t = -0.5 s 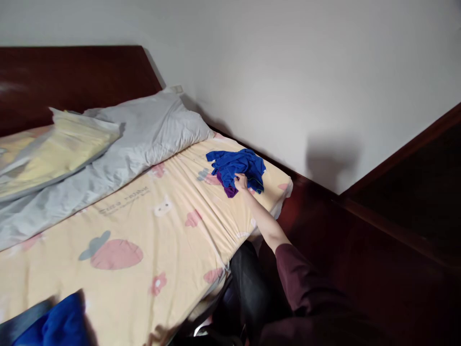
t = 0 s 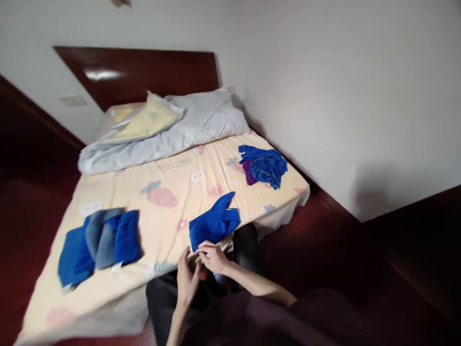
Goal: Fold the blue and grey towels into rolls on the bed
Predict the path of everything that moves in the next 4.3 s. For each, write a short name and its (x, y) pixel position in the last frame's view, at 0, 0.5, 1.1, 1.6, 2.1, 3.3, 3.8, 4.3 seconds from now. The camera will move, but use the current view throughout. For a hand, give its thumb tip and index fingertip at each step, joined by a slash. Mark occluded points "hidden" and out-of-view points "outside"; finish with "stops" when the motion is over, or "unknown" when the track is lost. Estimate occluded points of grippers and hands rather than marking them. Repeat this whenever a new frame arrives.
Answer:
blue towel: (213, 224) (204, 253) (193, 314) (161, 331) (154, 318) (180, 242) (184, 242) (188, 210)
left hand: (199, 262)/(193, 248) (198, 294)/(202, 283) (180, 339)/(169, 345) outside outside (30, 295)/(44, 287) (40, 288)/(55, 285) (68, 212)/(76, 215)
right hand: (201, 251)/(193, 255) (197, 294)/(192, 298) (190, 324)/(195, 303) (214, 306)/(205, 308) (233, 244)/(227, 246) (267, 187)/(265, 188) (275, 187)/(277, 188) (253, 165)/(257, 167)

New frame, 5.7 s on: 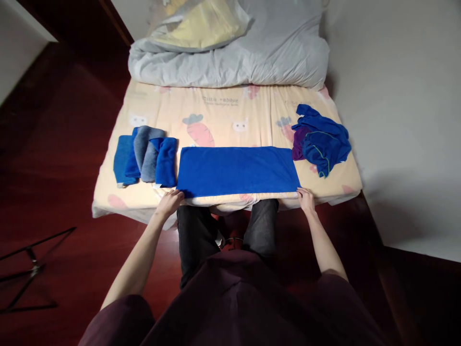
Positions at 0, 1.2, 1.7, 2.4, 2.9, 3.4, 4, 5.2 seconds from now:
blue towel: (238, 171) (243, 157) stops
left hand: (183, 196)/(184, 198) (214, 180)/(214, 169) (214, 180)/(214, 169) (214, 180)/(213, 169) (214, 179)/(213, 169) (249, 178)/(247, 168) (213, 176)/(209, 166) (203, 156)/(197, 148)
right hand: (300, 193)/(294, 191) (295, 160)/(294, 153) unknown

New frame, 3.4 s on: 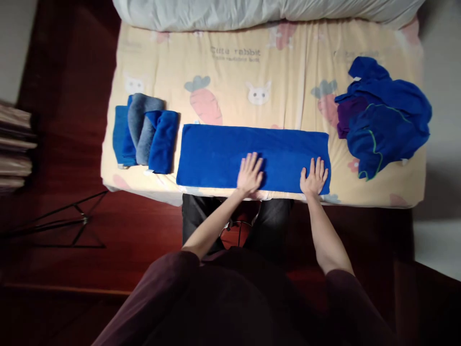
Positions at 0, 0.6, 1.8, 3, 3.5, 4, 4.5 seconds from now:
left hand: (260, 172)/(260, 158) (218, 164)/(215, 151) (208, 136)/(202, 125) (213, 159)/(212, 143) stops
right hand: (305, 170)/(313, 159) (305, 171)/(312, 159) (304, 170)/(311, 159) (206, 154)/(206, 142) (284, 145)/(283, 133) (315, 140)/(317, 128) (300, 172)/(304, 159)

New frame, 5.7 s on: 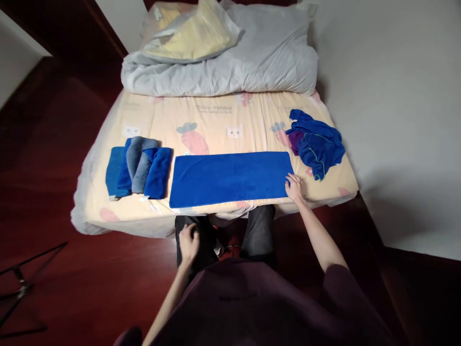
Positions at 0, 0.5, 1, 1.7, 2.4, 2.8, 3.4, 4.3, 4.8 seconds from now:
blue towel: (232, 178) (232, 178) (231, 176) (232, 177) (225, 175) (199, 171) (187, 151) (226, 196) (221, 139)
left hand: (197, 231)/(197, 225) (239, 209)/(239, 207) (237, 199)/(237, 200) (236, 199)/(237, 202) (218, 202)/(219, 207) (144, 164)/(150, 169) (70, 75)/(55, 68) (169, 150)/(164, 143) (176, 134)/(167, 122)
right hand: (287, 182)/(283, 177) (235, 160)/(231, 158) (233, 156)/(231, 155) (232, 153)/(232, 151) (232, 142)/(232, 142) (226, 120)/(231, 122) (264, 95)/(265, 97) (284, 160)/(286, 155) (270, 143)/(273, 138)

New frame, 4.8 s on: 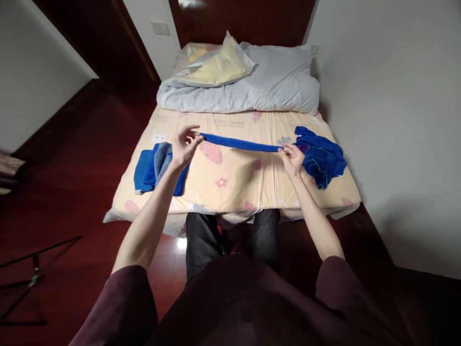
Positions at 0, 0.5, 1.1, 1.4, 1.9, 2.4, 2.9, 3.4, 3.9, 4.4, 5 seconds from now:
blue towel: (240, 144) (239, 183) (240, 185) (239, 184) (239, 186) (239, 186) (239, 186) (237, 179) stops
left hand: (206, 139)/(199, 130) (217, 207)/(212, 201) (219, 201)/(214, 200) (221, 177)/(216, 180) (220, 164)/(218, 164) (219, 158)/(219, 160) (221, 159)/(221, 158) (219, 153)/(219, 152) (230, 160)/(225, 153) (234, 183)/(231, 174) (212, 206)/(211, 198)
right hand: (278, 149)/(280, 146) (263, 206)/(266, 207) (262, 201)/(268, 202) (259, 182)/(265, 182) (256, 164)/(260, 165) (258, 160)/(260, 162) (259, 161)/(260, 161) (257, 156)/(257, 156) (246, 161)/(250, 154) (248, 181)/(251, 173) (262, 199)/(262, 191)

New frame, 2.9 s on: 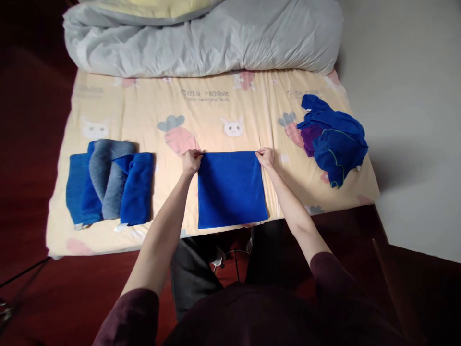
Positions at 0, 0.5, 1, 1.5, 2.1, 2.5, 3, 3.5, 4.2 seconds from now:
blue towel: (231, 188) (228, 180) (229, 180) (229, 180) (229, 180) (231, 181) (230, 182) (230, 184) (229, 198)
left hand: (201, 156)/(202, 154) (197, 147)/(197, 145) (214, 158)/(205, 146) (223, 194)/(217, 179) (196, 228)/(195, 215) (204, 220)/(202, 217) (205, 214)/(203, 218) (203, 218)/(201, 222) (200, 238)/(196, 240)
right hand: (256, 153)/(256, 153) (252, 145)/(252, 145) (237, 157)/(242, 145) (243, 189)/(246, 175) (262, 210)/(262, 198) (262, 211)/(260, 207) (259, 208)/(261, 212) (258, 210)/(261, 216) (261, 228)/(263, 226)

